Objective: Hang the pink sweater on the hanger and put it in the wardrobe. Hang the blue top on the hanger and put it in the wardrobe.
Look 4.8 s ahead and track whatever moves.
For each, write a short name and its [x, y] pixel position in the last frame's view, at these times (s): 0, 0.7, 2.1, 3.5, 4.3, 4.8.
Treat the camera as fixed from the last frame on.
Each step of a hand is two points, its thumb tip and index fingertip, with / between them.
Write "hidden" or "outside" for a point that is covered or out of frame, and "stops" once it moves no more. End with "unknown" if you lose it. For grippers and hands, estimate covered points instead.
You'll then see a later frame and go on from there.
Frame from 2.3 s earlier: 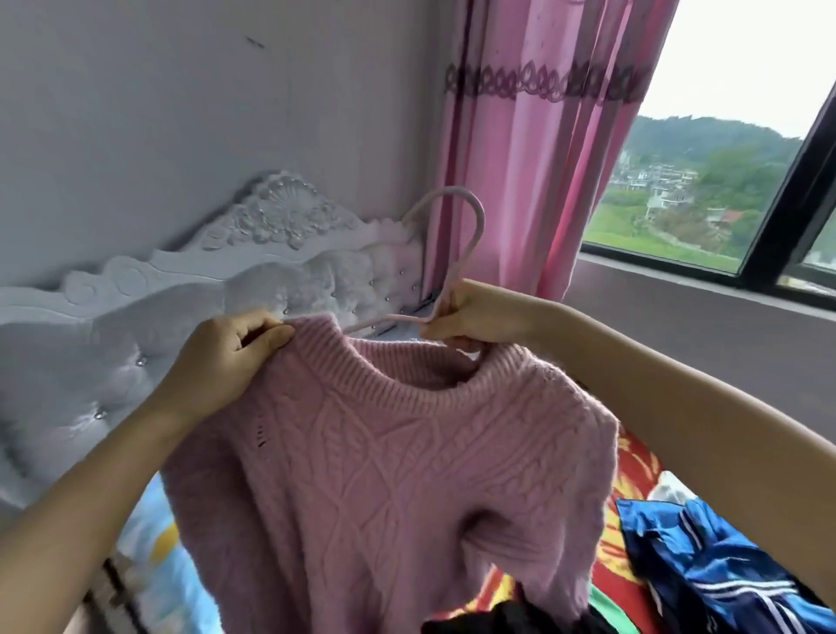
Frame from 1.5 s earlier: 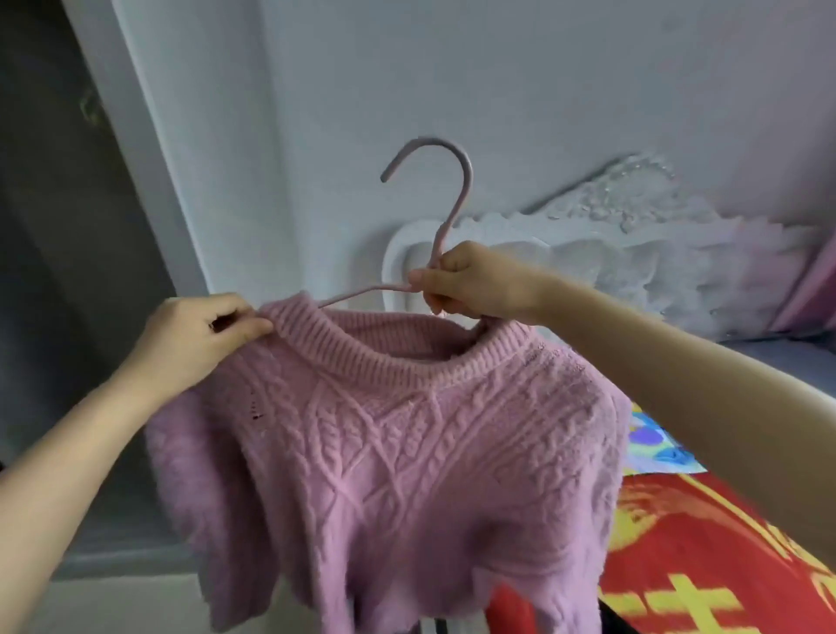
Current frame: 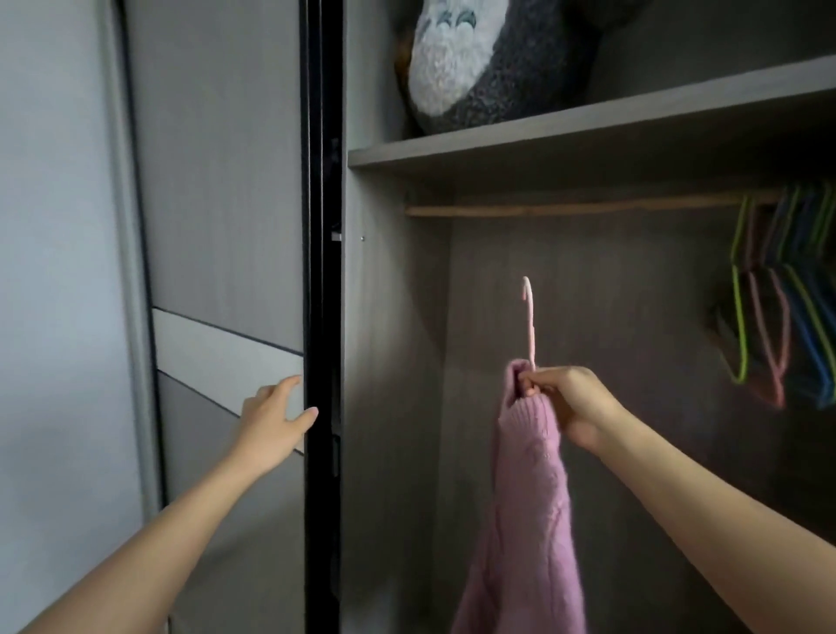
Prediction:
pink knitted sweater: [526, 523] [490, 410] [426, 374] [436, 362] stops
pale pink hanger: [532, 370] [477, 262] [405, 248] hidden [406, 251] [406, 251]
left hand: [310, 409]/[296, 376] [338, 275]/[295, 239] [338, 280]/[303, 237] [589, 377]/[585, 345] [484, 343]/[492, 332] [472, 370]/[477, 351]
right hand: [521, 382]/[519, 378] [472, 266]/[471, 266] [411, 253]/[404, 255] [704, 339]/[749, 324] [720, 299]/[778, 286] [815, 368]/[835, 354]

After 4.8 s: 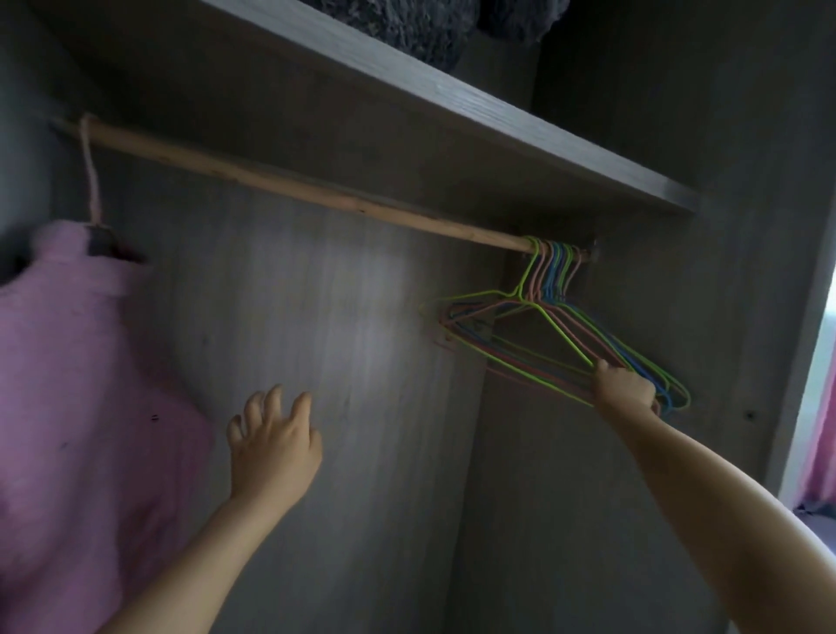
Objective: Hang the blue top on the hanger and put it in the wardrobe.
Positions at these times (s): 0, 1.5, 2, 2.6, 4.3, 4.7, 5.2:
lime green hanger: [522, 320] outside hidden hidden hidden outside outside
left hand: [299, 455]/[297, 419] outside unknown
right hand: [609, 382]/[603, 369] outside unknown

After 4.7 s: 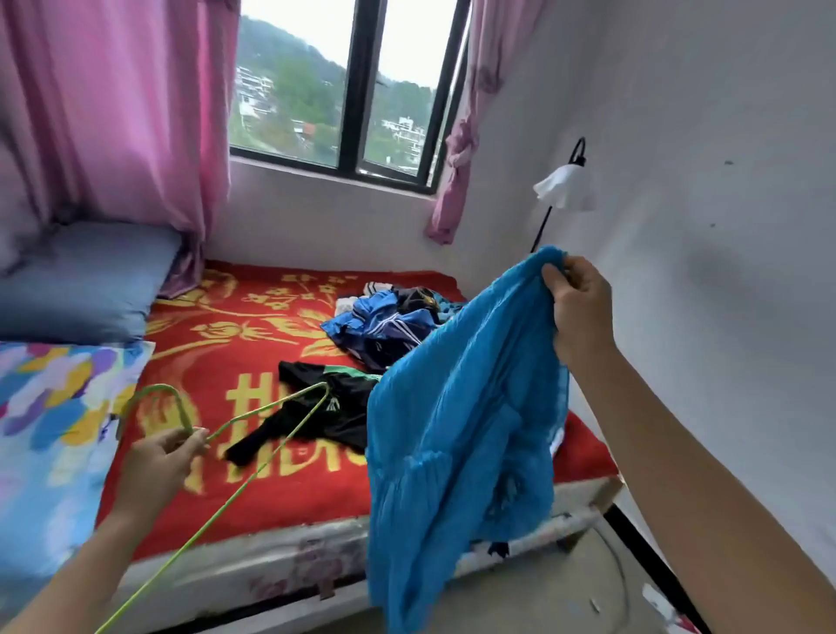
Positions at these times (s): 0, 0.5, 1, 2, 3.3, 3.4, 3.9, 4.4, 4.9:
lime green hanger: [209, 457] [75, 457] [184, 392] [360, 354] [313, 391] [313, 392] [312, 394] [294, 338] [280, 249]
blue sleeveless top: [464, 431] [262, 412] [244, 486] [244, 486] [244, 486] [244, 486] [253, 479] [243, 429] [249, 335]
left hand: [202, 435]/[207, 451] [61, 442]/[72, 453] [185, 374]/[190, 378] [214, 390]/[216, 394] [217, 390]/[221, 392] [219, 388]/[218, 391] [228, 385]/[228, 381] [218, 340]/[233, 329] [226, 245]/[233, 244]
right hand: [542, 267]/[537, 261] [312, 332]/[309, 331] [231, 385]/[220, 371] [355, 335]/[354, 356] [310, 389]/[308, 398] [306, 392]/[301, 396] [311, 395]/[308, 401] [285, 335]/[285, 340] [275, 248]/[276, 249]

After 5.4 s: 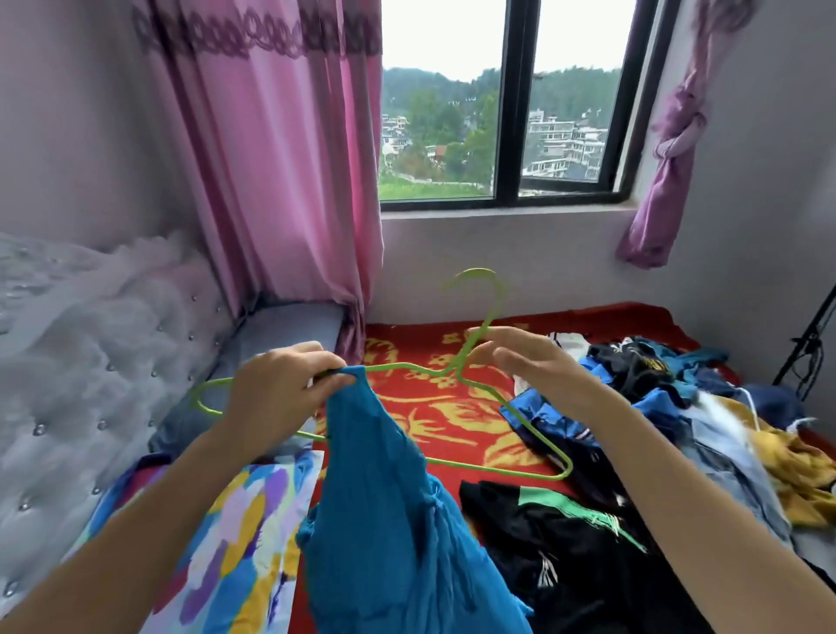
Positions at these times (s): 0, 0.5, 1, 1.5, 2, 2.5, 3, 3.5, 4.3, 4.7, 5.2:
lime green hanger: [438, 399] [456, 306] [380, 212] [381, 275] [349, 298] [306, 341] [312, 381] [327, 368] [332, 305] [321, 275] [256, 261]
blue sleeveless top: [398, 543] [358, 520] [310, 519] [298, 535] [299, 522] [342, 514] [390, 512] [381, 501] [358, 472] [343, 481] [286, 498]
left hand: [352, 370]/[345, 369] [322, 308]/[331, 306] [257, 282]/[275, 270] [259, 324]/[272, 313] [244, 346]/[255, 337] [201, 386]/[209, 365] [218, 429]/[227, 418] [232, 403]/[237, 393] [212, 325]/[213, 332] [125, 314]/[145, 317] [24, 304]/[56, 313]
right hand: [484, 344]/[465, 336] [445, 399]/[440, 411] [351, 467]/[344, 466] [350, 492]/[333, 496] [411, 421]/[413, 437] [454, 414]/[461, 409] [509, 384]/[506, 367] [465, 362]/[456, 339] [452, 307]/[469, 324] [453, 282]/[484, 300] [425, 286]/[455, 315]

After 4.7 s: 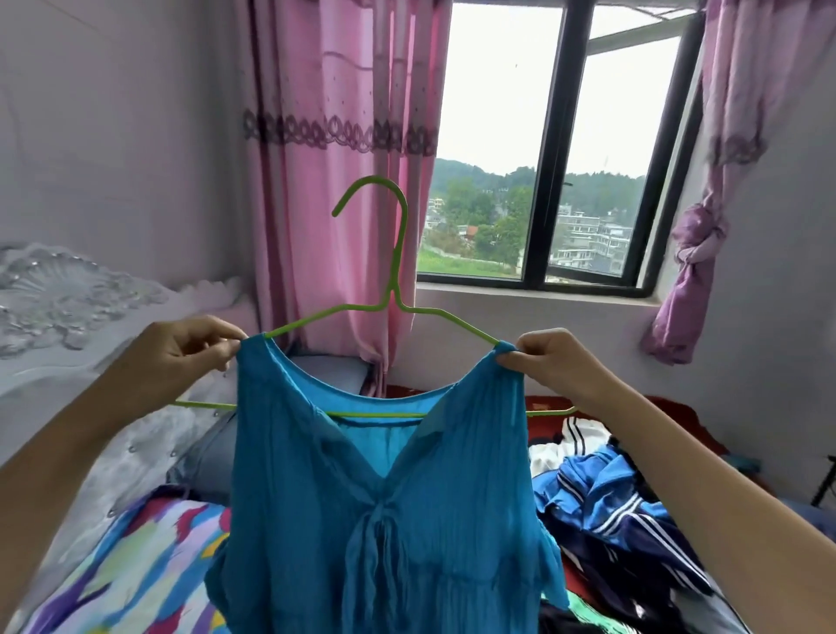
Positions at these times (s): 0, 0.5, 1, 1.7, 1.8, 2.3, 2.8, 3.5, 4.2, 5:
lime green hanger: [389, 333] [345, 317] [182, 430] hidden hidden hidden hidden hidden hidden hidden
blue sleeveless top: [381, 516] [337, 520] outside hidden hidden hidden hidden hidden hidden hidden
left hand: [234, 346]/[254, 350] [180, 329]/[193, 339] outside unknown
right hand: [491, 352]/[518, 371] [472, 353]/[495, 380] [421, 453]/[430, 494] unknown

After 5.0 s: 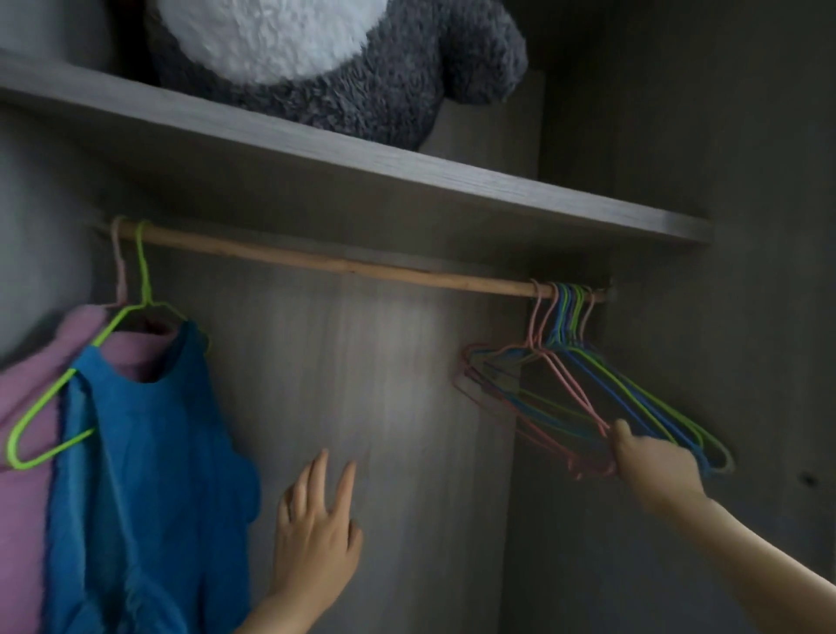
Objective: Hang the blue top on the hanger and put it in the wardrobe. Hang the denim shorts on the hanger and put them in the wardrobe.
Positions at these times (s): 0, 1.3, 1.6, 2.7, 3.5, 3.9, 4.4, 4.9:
salmon pink hanger: [533, 366] [400, 426] [440, 499] hidden hidden hidden hidden hidden
left hand: [352, 531]/[345, 481] outside/[297, 522] outside/[318, 560] unknown
right hand: [623, 450]/[621, 436] [575, 524]/[589, 522] [677, 623]/[702, 633] unknown

